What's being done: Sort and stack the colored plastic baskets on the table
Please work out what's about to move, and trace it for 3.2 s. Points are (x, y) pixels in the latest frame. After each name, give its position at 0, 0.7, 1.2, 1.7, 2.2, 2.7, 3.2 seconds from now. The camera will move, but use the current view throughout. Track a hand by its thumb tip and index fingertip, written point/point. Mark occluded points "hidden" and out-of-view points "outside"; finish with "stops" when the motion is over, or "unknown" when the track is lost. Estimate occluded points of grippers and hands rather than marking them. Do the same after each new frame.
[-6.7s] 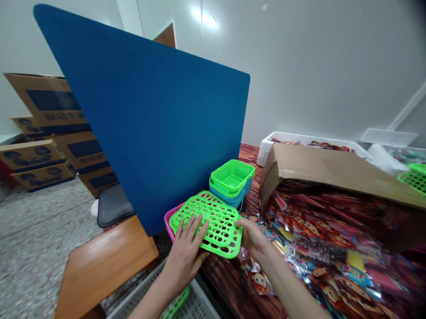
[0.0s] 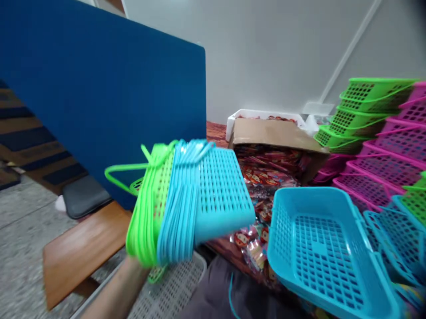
stack of green and blue baskets: hidden (196, 135) (200, 146) (202, 153) stops
stack of blue baskets: hidden hidden hidden (275, 237) (287, 258) (274, 271) (269, 270)

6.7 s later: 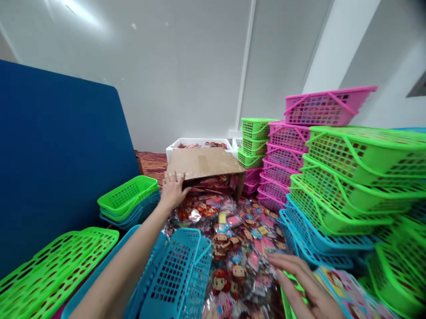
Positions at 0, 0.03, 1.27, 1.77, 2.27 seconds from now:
bunch of colorful printed cards: (346, 292) (346, 292) outside outside (365, 309)
left hand: (190, 185)/(183, 172) (189, 185)/(182, 171) (337, 290)/(326, 286) unknown

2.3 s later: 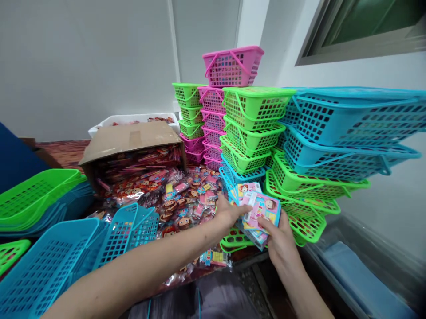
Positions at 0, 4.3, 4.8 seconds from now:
bunch of colorful printed cards: (256, 211) (147, 133) (147, 133)
loose blue basket handle: (199, 302) outside hidden
left hand: (252, 207)/(232, 197) outside outside
right hand: (258, 215)/(269, 204) outside/(186, 310) unknown

